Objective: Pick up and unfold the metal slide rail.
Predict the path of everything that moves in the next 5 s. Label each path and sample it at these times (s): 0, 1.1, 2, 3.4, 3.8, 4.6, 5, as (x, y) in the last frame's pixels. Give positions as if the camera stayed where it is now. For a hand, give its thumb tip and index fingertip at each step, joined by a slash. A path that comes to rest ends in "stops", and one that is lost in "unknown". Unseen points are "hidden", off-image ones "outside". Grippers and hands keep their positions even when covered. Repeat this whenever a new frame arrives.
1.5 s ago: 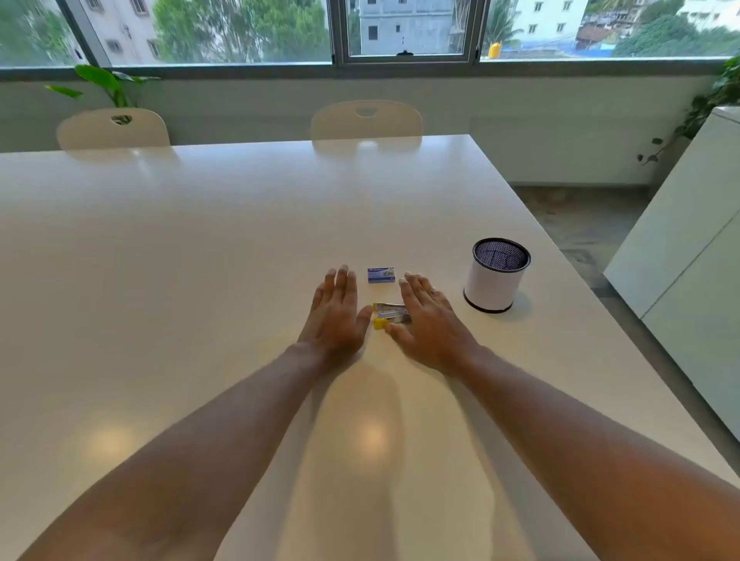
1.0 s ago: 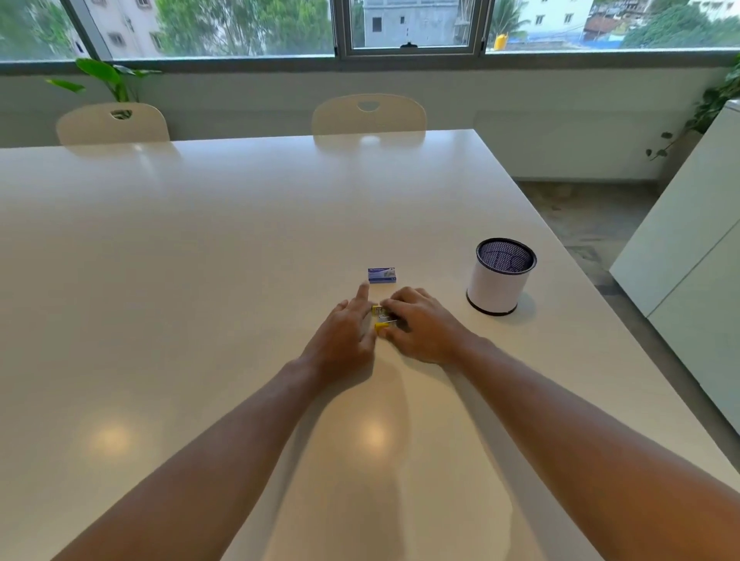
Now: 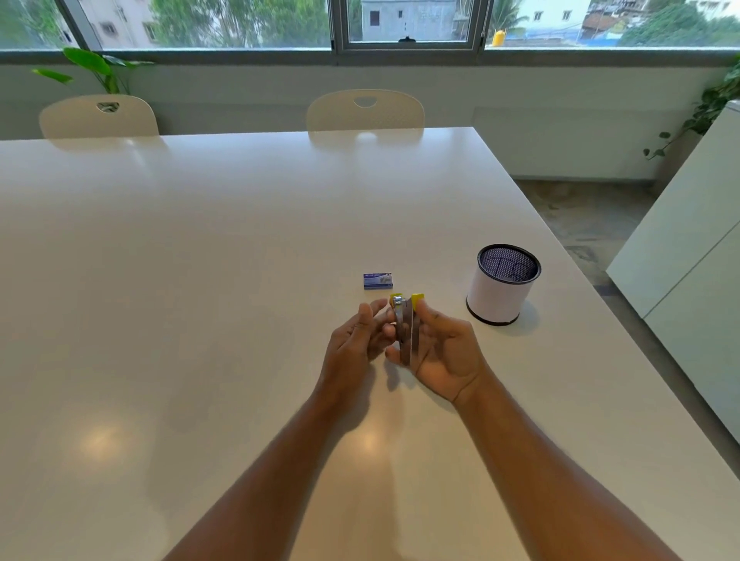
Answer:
metal slide rail (stapler) with yellow tips: (406, 327) (397, 331) (395, 331) (374, 347) (372, 357) (374, 361) (375, 364)
left hand: (371, 303)/(395, 302) (367, 303)/(398, 304) (382, 320)/(388, 319) (353, 312)/(365, 302) (362, 316)/(374, 305) stops
right hand: (410, 304)/(385, 306) (398, 317)/(377, 309) (397, 306)/(383, 304) (386, 386)/(385, 367) (364, 420)/(370, 390) (376, 310)/(364, 301) (380, 324)/(371, 327)

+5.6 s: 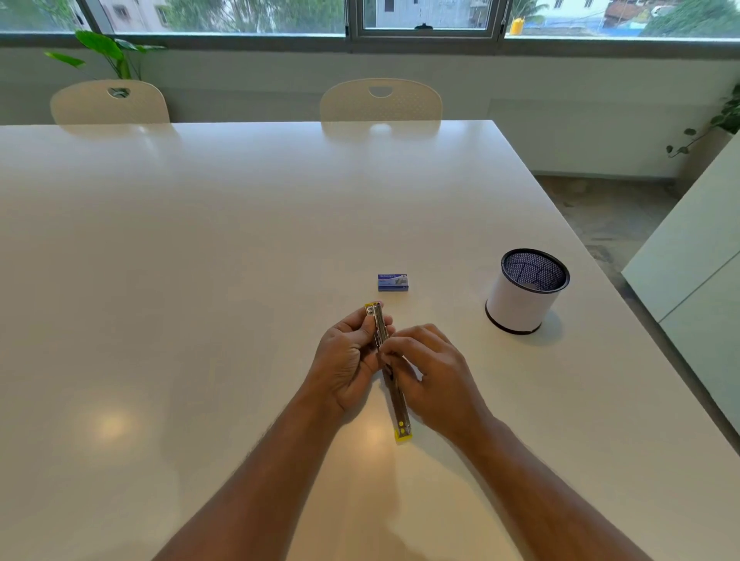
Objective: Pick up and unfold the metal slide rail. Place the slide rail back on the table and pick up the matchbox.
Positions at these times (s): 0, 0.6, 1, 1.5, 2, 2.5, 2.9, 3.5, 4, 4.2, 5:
metal slide rail (stapler) with yellow tips: (388, 370) (386, 364) (382, 327) (409, 325) (410, 326) (408, 322) (416, 324) (387, 325) (389, 326) (373, 326) (392, 355)
left hand: (374, 319)/(388, 308) (383, 334)/(393, 321) (391, 320)/(394, 309) (412, 322)/(411, 323) (407, 336)/(416, 341) (404, 332)/(415, 315) (398, 327)/(432, 315) (389, 345)/(409, 320) (388, 330)/(390, 340) (381, 316)/(385, 330) (352, 347)/(346, 334)
right hand: (389, 355)/(384, 348) (393, 351)/(389, 341) (426, 329)/(411, 328) (418, 327)/(399, 325) (423, 328)/(406, 324) (425, 328)/(406, 325) (419, 325)/(403, 318) (415, 324)/(396, 322) (422, 317)/(407, 320) (418, 320)/(401, 329) (428, 358)/(434, 365)

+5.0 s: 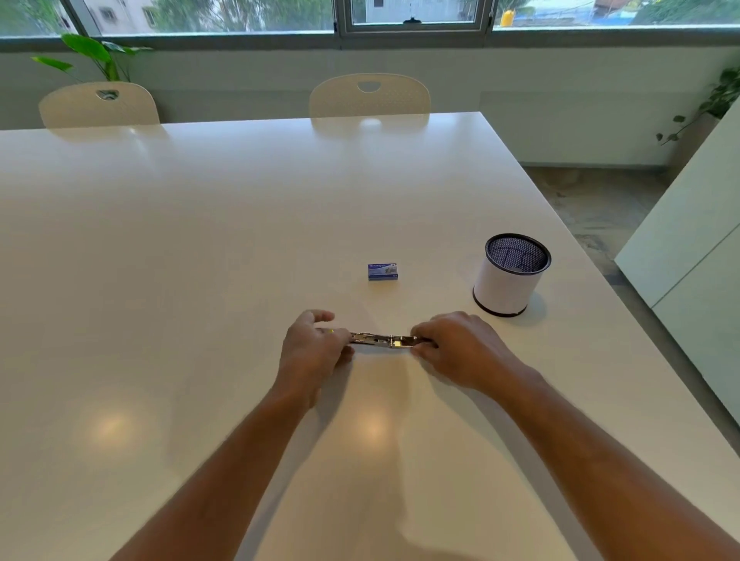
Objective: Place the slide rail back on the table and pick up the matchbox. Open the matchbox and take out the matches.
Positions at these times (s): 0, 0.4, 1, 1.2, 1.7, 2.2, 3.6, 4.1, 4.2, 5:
small blue box: (383, 271) (383, 271) (383, 271) (383, 271) (383, 271) (383, 271) (371, 277) stops
left hand: (343, 334)/(337, 322) (351, 341)/(355, 332) (356, 333)/(354, 330) (354, 325)/(357, 331) (351, 315)/(355, 323) (357, 301)/(362, 298) (360, 280)/(359, 284) stops
right hand: (416, 342)/(423, 348) (416, 337)/(416, 333) (499, 251)/(483, 241) (519, 236)/(506, 230) (504, 223)/(493, 218) (396, 284)/(402, 259) (387, 279)/(389, 264) (401, 274)/(391, 264) (401, 275)/(389, 267) (389, 279)/(382, 281)

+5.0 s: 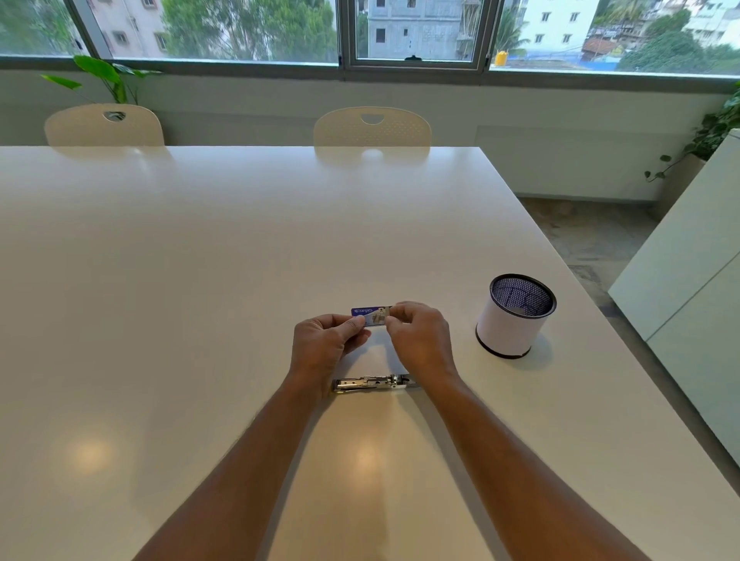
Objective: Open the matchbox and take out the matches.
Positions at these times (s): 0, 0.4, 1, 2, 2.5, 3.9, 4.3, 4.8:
small blue box: (371, 316) (370, 315) (371, 314) (372, 326) hidden (384, 329) stops
small silver staple strip: hidden hidden hidden (404, 309) (389, 316) (407, 338) (412, 353) (412, 353)
small silver staple strip: hidden hidden hidden hidden hidden (370, 315) (375, 320) (392, 313)
left hand: (361, 321)/(361, 326) (359, 321)/(360, 325) (359, 318)/(361, 323) (360, 322)/(351, 327) (379, 318)/(385, 314) (362, 316)/(362, 315) (369, 321)/(373, 317) (385, 316)/(391, 311)
right hand: (392, 316)/(384, 317) (386, 312)/(385, 315) (390, 311)/(392, 309) (405, 318)/(400, 322) (392, 321)/(391, 325) (416, 334)/(409, 333) (420, 342)/(416, 335) (392, 320)/(388, 315)

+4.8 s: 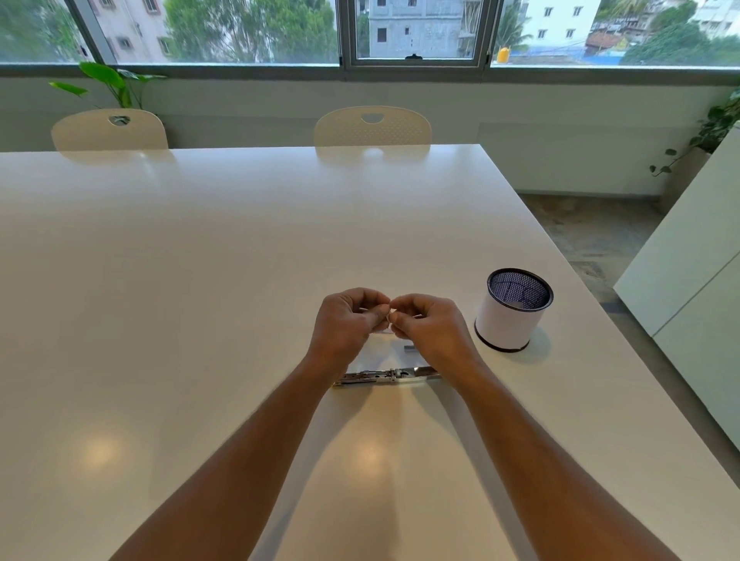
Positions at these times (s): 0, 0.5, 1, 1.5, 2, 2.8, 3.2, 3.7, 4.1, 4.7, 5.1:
small blue box: (383, 324) (383, 324) (371, 324) (370, 323) (373, 320) (375, 313) (376, 313) (376, 312) (374, 313) stops
left hand: (383, 312)/(389, 307) (375, 306)/(372, 284) (361, 331)/(363, 310) (360, 331)/(364, 311) (360, 329)/(364, 307) (362, 320)/(366, 299) (364, 321)/(366, 300) (366, 319)/(364, 298) (365, 321)/(364, 300) (368, 318)/(366, 297) (362, 316)/(362, 298)

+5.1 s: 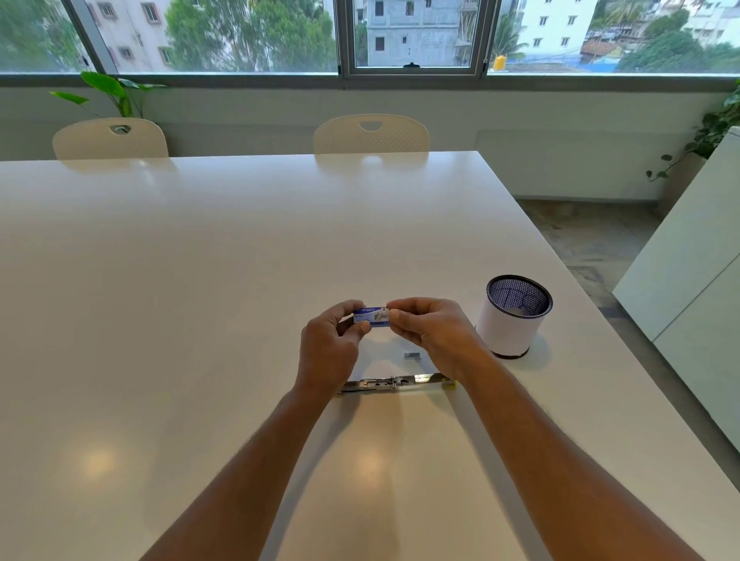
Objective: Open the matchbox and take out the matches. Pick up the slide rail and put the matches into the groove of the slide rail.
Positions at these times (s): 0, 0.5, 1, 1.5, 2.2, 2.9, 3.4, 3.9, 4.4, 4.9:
metal slide rail (stapler) with yellow tips: (394, 382) (394, 382) (394, 382) (369, 388) (374, 385) (378, 396) stops
left hand: (362, 323)/(362, 306) (365, 332)/(369, 311) (358, 331)/(364, 315) (323, 345)/(335, 338) (366, 372)/(380, 367) (365, 370)/(380, 363) (366, 372)/(379, 360) (365, 372)/(377, 360) (363, 368)/(375, 357) (360, 369)/(370, 360)
right hand: (391, 313)/(389, 309) (394, 325)/(387, 309) (396, 326)/(389, 307) (385, 385)/(380, 392) (369, 382)/(374, 386) (386, 341)/(369, 329) (389, 364)/(370, 360) (380, 370)/(370, 365) (383, 389)/(367, 376) (414, 351)/(413, 347)

